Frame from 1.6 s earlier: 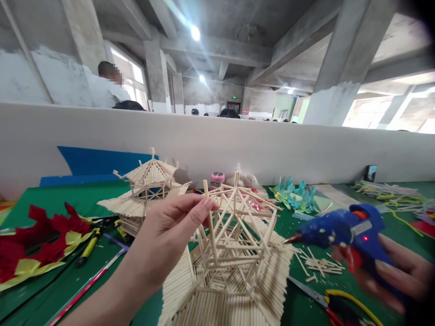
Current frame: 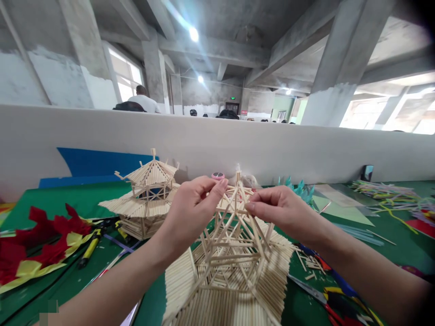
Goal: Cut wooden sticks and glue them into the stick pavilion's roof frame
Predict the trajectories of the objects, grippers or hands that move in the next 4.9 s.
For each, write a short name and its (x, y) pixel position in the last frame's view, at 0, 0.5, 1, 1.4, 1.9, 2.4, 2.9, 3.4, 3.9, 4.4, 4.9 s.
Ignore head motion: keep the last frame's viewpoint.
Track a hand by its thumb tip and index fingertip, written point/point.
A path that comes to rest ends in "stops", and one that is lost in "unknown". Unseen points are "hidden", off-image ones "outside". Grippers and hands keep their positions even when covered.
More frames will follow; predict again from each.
short wooden stick: (239, 220) (236, 222) (237, 223) (237, 223) (239, 224) (240, 230) stops
left hand: (230, 185)/(231, 199) (228, 200)/(231, 208) (231, 201)/(228, 218) (231, 201)/(230, 216) (231, 201)/(227, 217) (231, 201)/(228, 217) (232, 200)/(228, 216) (233, 199)/(228, 216) (230, 216)/(239, 204) (232, 212)/(241, 214) (237, 222)/(241, 223)
right hand: (247, 207)/(255, 221) (249, 215)/(261, 221) (247, 212)/(258, 219) (246, 213)/(256, 220) (246, 212)/(259, 218) (244, 213)/(259, 219) (244, 212)/(258, 219) (244, 212)/(257, 221) (243, 211)/(258, 221) (254, 194)/(248, 193) (247, 189)/(236, 184)

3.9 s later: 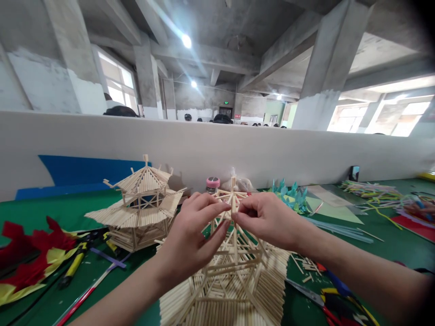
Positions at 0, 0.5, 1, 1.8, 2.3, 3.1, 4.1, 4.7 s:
left hand: (227, 224)/(236, 211) (229, 219)/(238, 221) (234, 229)/(238, 230) (235, 227)/(243, 226) (237, 222)/(244, 225) (233, 224)/(239, 227) (232, 221)/(243, 217) (209, 252)/(240, 243)
right hand: (239, 217)/(255, 227) (250, 199)/(244, 198) (243, 194)/(232, 190) (244, 194)/(230, 196) (244, 194)/(229, 193) (245, 194)/(230, 195) (244, 193)/(232, 188) (278, 211)/(274, 205)

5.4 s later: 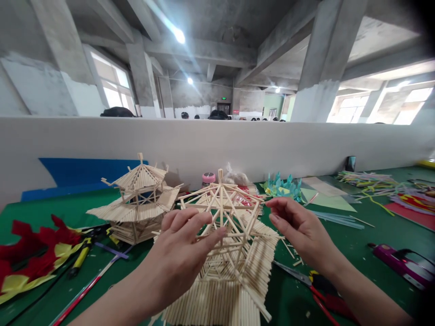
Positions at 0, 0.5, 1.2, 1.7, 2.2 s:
right hand: (272, 218)/(267, 208) (304, 232)/(302, 222) (290, 297)/(289, 297) (282, 299)/(279, 298) (284, 305)/(280, 299)

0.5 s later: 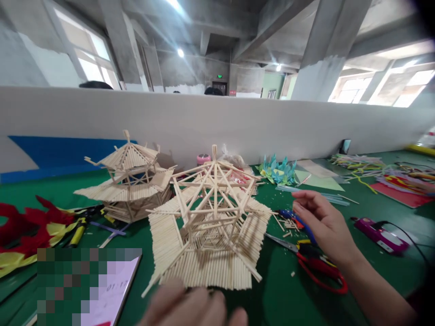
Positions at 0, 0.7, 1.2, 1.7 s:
right hand: (296, 207)/(294, 198) (278, 263)/(277, 263) (270, 265)/(268, 264) (272, 270)/(269, 265)

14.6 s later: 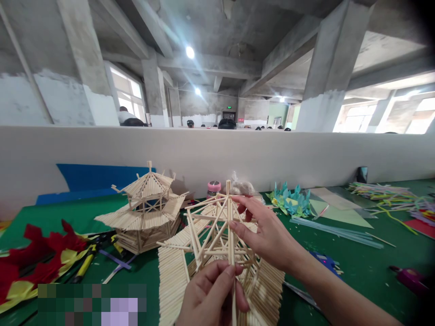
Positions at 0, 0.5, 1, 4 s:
right hand: (234, 224)/(230, 198) (235, 225)/(230, 199) (235, 225)/(230, 199) outside/(353, 313)

